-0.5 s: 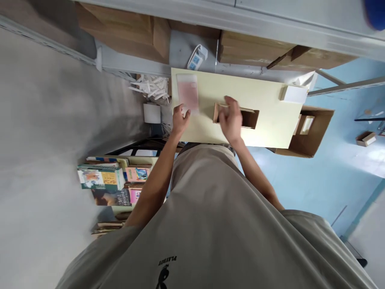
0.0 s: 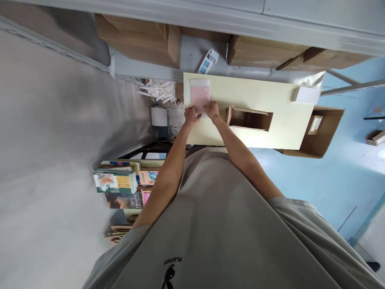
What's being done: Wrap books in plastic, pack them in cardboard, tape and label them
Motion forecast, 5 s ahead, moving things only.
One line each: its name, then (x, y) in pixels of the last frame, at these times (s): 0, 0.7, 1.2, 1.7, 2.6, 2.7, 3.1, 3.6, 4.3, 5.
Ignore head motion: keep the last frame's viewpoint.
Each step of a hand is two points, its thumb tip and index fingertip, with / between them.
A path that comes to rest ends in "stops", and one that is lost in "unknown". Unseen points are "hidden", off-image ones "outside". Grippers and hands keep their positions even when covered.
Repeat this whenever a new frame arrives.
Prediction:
small brown cardboard box: (250, 119) (250, 119) (243, 122) (247, 119) (244, 119) (244, 119) (246, 117) (242, 118) (241, 119) (245, 117)
pink book in plastic wrap: (200, 96) (229, 102) (255, 113) (249, 119) (247, 120) (247, 120) (247, 120) hidden hidden hidden
left hand: (202, 116)/(198, 110) (218, 108)/(213, 110) (243, 112)/(247, 108) (238, 118)/(245, 116) (224, 117)/(223, 109) (223, 119)/(219, 112) (231, 126)/(232, 118) (230, 122)/(228, 117) (229, 120)/(229, 115) (241, 107)/(242, 100)

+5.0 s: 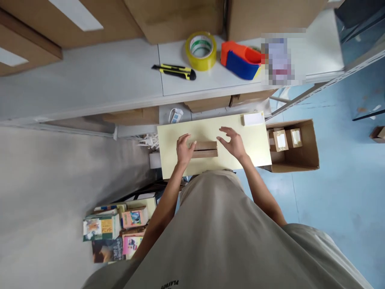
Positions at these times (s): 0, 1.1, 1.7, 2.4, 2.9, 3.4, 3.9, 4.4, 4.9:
small brown cardboard box: (205, 149) (205, 149) (205, 149) (205, 149) (205, 149) (205, 149) (206, 147) (210, 146) (213, 148)
blue and orange tape dispenser: (242, 60) (215, 142) (205, 160) (196, 166) (194, 169) (209, 154) (209, 146) (209, 147) (210, 150)
left hand: (194, 141)/(193, 136) (213, 153)/(210, 153) (192, 157)/(195, 151) (182, 163)/(187, 159) (184, 161)/(184, 163) (185, 149)/(184, 153) (193, 144)/(193, 148) (195, 145)/(195, 146) unknown
right hand: (216, 136)/(217, 131) (212, 150)/(216, 148) (202, 168)/(211, 161) (194, 174)/(206, 167) (186, 175)/(202, 171) (198, 158)/(215, 156) (200, 149)/(213, 147) (200, 151)/(213, 149) (202, 153)/(213, 152)

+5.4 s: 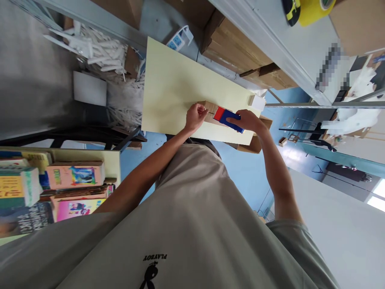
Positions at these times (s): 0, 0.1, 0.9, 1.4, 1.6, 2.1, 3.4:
blue and orange tape dispenser: (229, 119) (230, 118) (227, 116) (246, 126) (248, 127) (245, 127) (285, 89)
left hand: (207, 109)/(203, 109) (207, 109)/(203, 109) (200, 109)/(201, 109) (206, 110)/(204, 111) (209, 111)/(206, 112) (211, 110)/(205, 113) (295, 98)/(294, 82)
right hand: (224, 119)/(234, 122) (226, 119)/(235, 122) (227, 120)/(233, 119) (250, 128)/(251, 129) (251, 129)/(255, 131) (246, 129)/(250, 129) (284, 102)/(285, 95)

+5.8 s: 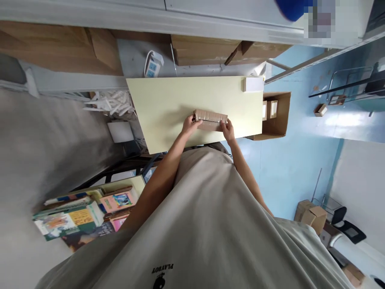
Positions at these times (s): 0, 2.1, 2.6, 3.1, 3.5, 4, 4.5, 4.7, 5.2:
small brown cardboard box: (211, 120) (225, 109) stops
white shipping label: hidden (245, 85) (249, 84) (238, 81) (233, 82) (232, 83) (232, 75) (235, 75) (246, 95)

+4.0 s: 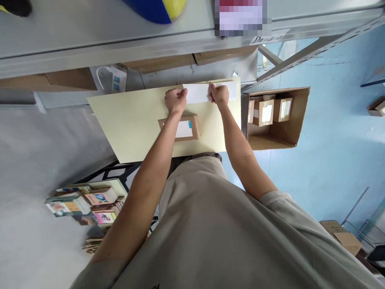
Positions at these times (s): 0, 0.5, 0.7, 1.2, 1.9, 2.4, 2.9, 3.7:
white shipping label: (196, 93) (176, 92) (172, 94) (183, 121) (212, 129) (204, 143) (201, 148) (180, 166)
right hand: (207, 79)/(210, 94) (205, 81)/(210, 93) (206, 79)/(211, 93) (194, 109)/(201, 124) (200, 151)/(207, 150) (211, 160)/(215, 155) (218, 154)/(220, 151) (185, 182)/(189, 178)

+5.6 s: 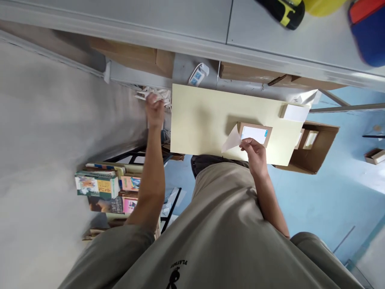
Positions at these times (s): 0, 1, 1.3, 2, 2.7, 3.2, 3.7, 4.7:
white shipping label: (232, 140) (277, 154) (279, 156) (270, 154) (259, 135) (254, 133) (251, 132) (248, 130)
left hand: (172, 97)/(168, 101) (276, 151)/(263, 144) (283, 156)/(269, 149) (266, 154)/(254, 141) (253, 131)/(242, 133) (247, 128)/(239, 130) (244, 128)/(238, 130) (241, 126)/(235, 129)
right hand: (241, 142)/(241, 147) (296, 160)/(284, 151) (297, 153)/(288, 149) (292, 163)/(287, 162) (273, 135)/(269, 139) (265, 133)/(264, 137) (261, 132)/(261, 136) (259, 131)/(260, 135)

